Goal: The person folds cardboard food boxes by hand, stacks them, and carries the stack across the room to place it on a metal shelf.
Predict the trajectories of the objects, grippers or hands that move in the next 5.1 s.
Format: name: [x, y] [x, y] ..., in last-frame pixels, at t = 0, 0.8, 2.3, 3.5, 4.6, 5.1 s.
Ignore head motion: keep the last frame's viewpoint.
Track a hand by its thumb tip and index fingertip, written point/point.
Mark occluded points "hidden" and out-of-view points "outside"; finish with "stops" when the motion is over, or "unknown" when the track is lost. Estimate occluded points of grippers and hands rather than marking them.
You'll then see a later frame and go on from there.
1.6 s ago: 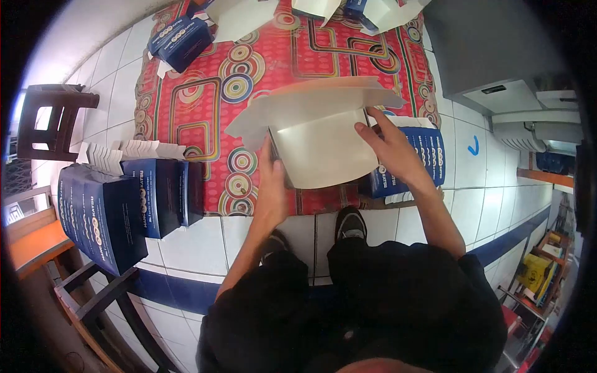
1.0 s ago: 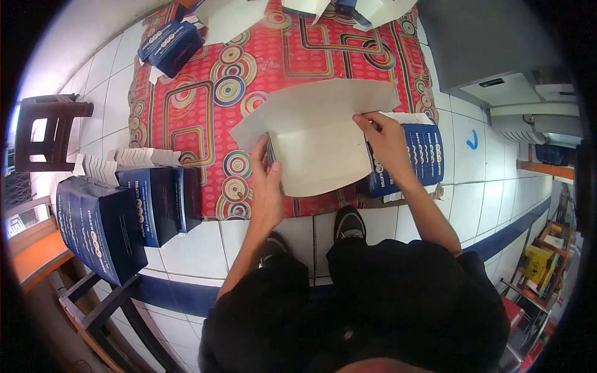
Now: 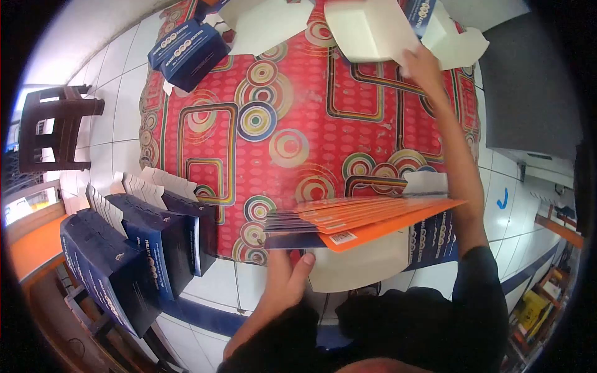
stack of open nested food boxes: [345, 238] [359, 237] [360, 267] [350, 274] stops
single open food box: [366, 33] [486, 100] [360, 295] [352, 299] stops
left hand: [307, 254]/[289, 224] [309, 249]/[300, 218] [302, 259]/[297, 224] [292, 266]/[289, 224] [296, 278]/[291, 232] [301, 278]/[290, 232]
right hand: [405, 49]/[412, 51] [495, 132]/[492, 115] [429, 239]/[427, 211] [411, 281]/[417, 233] [412, 269]/[413, 242] [411, 267]/[412, 240]

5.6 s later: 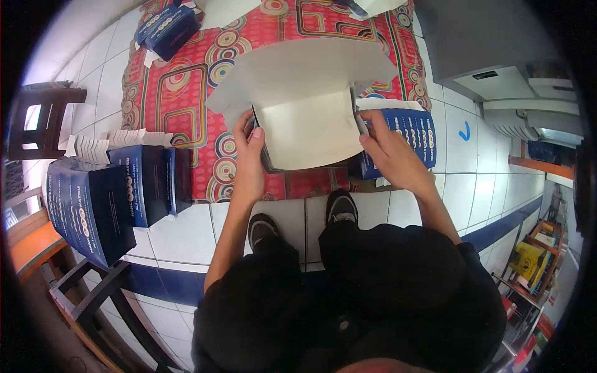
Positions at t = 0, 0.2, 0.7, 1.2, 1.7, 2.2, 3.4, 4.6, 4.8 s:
stack of open nested food boxes: [311, 145] [308, 143] [316, 146] [309, 145] [312, 144] [311, 145] [308, 142] [292, 141] [279, 161]
single open food box: [308, 124] [305, 125] [309, 123] [308, 124] [310, 120] [310, 122] [306, 120] [289, 127] hidden
stack of blue food boxes: [406, 138] [406, 138] [406, 138] [406, 138] [398, 140] [398, 121] [399, 100] [449, 116] [372, 70]
right hand: [365, 137]/[363, 122] [360, 117]/[364, 110] [353, 95]/[357, 98] [352, 94]/[360, 94] [381, 171]/[369, 174] [392, 142]/[389, 139] [401, 124]/[399, 126] [444, 149]/[443, 127] [393, 142]/[407, 104]

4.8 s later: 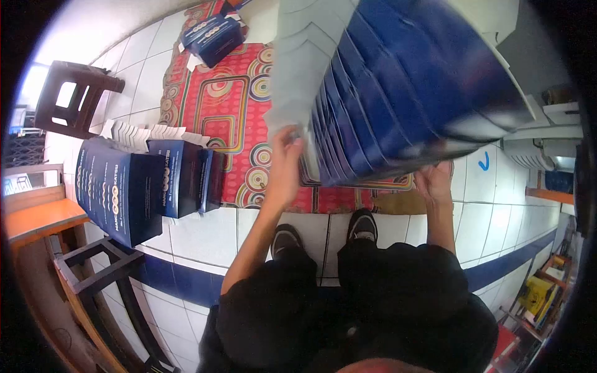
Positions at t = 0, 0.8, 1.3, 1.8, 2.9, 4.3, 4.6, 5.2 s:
stack of open nested food boxes: [312, 173] [347, 180] [349, 179] [342, 183] hidden [305, 161] [337, 184] [350, 191]
stack of blue food boxes: [401, 98] [349, 106] [351, 114] [348, 122] [356, 139] [371, 128] [346, 115] [336, 118]
left hand: [296, 141]/[293, 129] [297, 170]/[288, 153] [329, 182]/[321, 159] [322, 187]/[320, 165] [313, 188]/[300, 160] [326, 195]/[286, 117] [322, 189]/[309, 160] [310, 187]/[298, 159]
right hand: [415, 164]/[430, 131] [392, 161]/[411, 112] [398, 171]/[409, 129] [393, 179]/[397, 153] [403, 191]/[400, 173] [397, 186]/[397, 175] [397, 184]/[396, 160] [392, 192]/[394, 156]

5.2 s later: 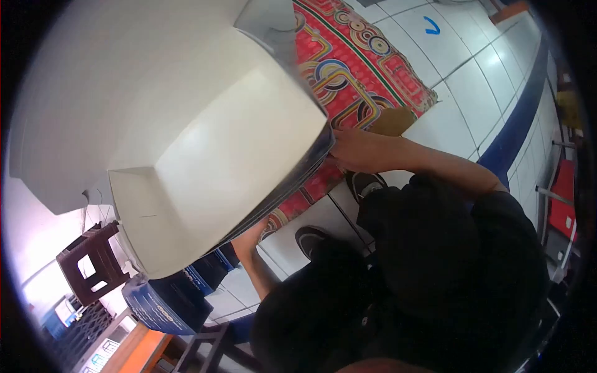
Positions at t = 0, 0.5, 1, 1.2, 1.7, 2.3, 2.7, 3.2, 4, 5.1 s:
stack of open nested food boxes: [294, 191] [291, 183] [288, 176] [284, 179] [274, 186] [262, 195] [267, 195] [258, 200] [228, 335] [230, 248]
stack of blue food boxes: [224, 159] [223, 176] [218, 198] [231, 195] [273, 152] [267, 137] [263, 130] [249, 134] [206, 327] [208, 231]
stack of blue food boxes: [163, 303] [163, 303] [163, 303] [163, 303] [163, 303] [163, 303] [162, 312] [159, 342] [85, 171] [116, 81]
left hand: [265, 210]/[243, 196] [268, 218]/[241, 203] [268, 221]/[234, 204] [267, 222]/[230, 203] [270, 233]/[222, 206] [225, 290]/[221, 272] [177, 335]/[190, 314] [197, 356]/[185, 339] [163, 341]/[83, 265] [177, 253]/[132, 244]
right hand: [328, 164]/[300, 135] [328, 154]/[311, 144] [310, 150]/[297, 136] [306, 159]/[290, 127] [324, 142]/[313, 119] [332, 124]/[324, 104] [336, 119]/[328, 102] [342, 107]/[331, 91] outside [157, 242]/outside

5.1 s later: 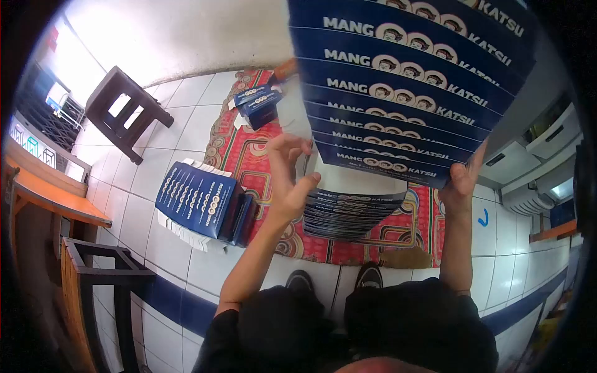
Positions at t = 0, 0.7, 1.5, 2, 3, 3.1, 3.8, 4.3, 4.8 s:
stack of open nested food boxes: [350, 213] [346, 228] [349, 227] [349, 225] [356, 225] stops
stack of blue food boxes: [354, 191] [345, 218] [350, 218] [351, 213] [353, 209] [356, 215] [359, 215] [358, 219] [363, 219]
stack of blue food boxes: [401, 93] [400, 106] [383, 123] [402, 125] [343, 136] [347, 134] [357, 137] [367, 149] [372, 147]
left hand: [315, 179]/[299, 139] [312, 211]/[294, 144] [322, 218]/[301, 148] [324, 212]/[305, 141] [328, 213]/[316, 176] [333, 216]/[324, 183] [333, 212]/[326, 184] [331, 212]/[318, 186] [333, 210]/[326, 189]
right hand: [459, 165]/[471, 112] [462, 177]/[443, 133] [443, 187]/[442, 132] [456, 185]/[446, 138] [416, 209]/[428, 149] [414, 220]/[432, 156] [406, 231]/[427, 169] [405, 234]/[421, 180] [407, 231]/[418, 184]

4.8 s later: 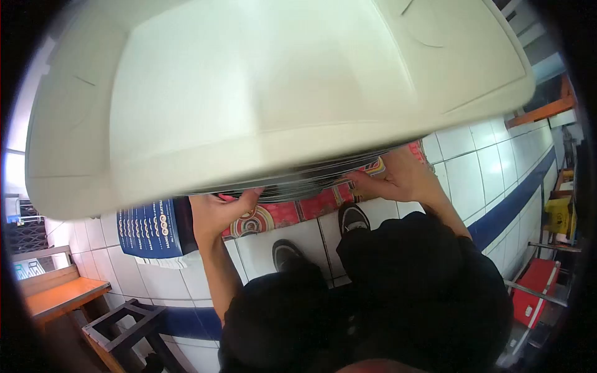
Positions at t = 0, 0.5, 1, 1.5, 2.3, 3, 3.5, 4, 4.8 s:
stack of open nested food boxes: [298, 191] hidden hidden hidden [323, 179] [322, 181] [322, 182] [321, 181] [332, 175]
stack of blue food boxes: [298, 179] hidden hidden hidden [318, 148] [315, 146] [313, 144] [313, 147] [331, 156]
stack of blue food boxes: [271, 93] [273, 110] [279, 138] [283, 162] [203, 95] [251, 156] [211, 81] [223, 83] [228, 91]
left hand: [256, 187]/[240, 167] [257, 189]/[229, 162] [258, 190]/[233, 168] [254, 189]/[233, 168] [228, 175]/[188, 148] [222, 173]/[189, 149] [206, 174]/[184, 152] [211, 175]/[187, 152] [224, 179]/[202, 145]
right hand: [354, 177]/[347, 113] [356, 175]/[348, 112] [351, 173]/[341, 115] [351, 171]/[343, 113] [348, 165]/[343, 107] [355, 165]/[339, 123] [369, 144]/[364, 104] [367, 142]/[355, 109] [355, 133]/[342, 104]

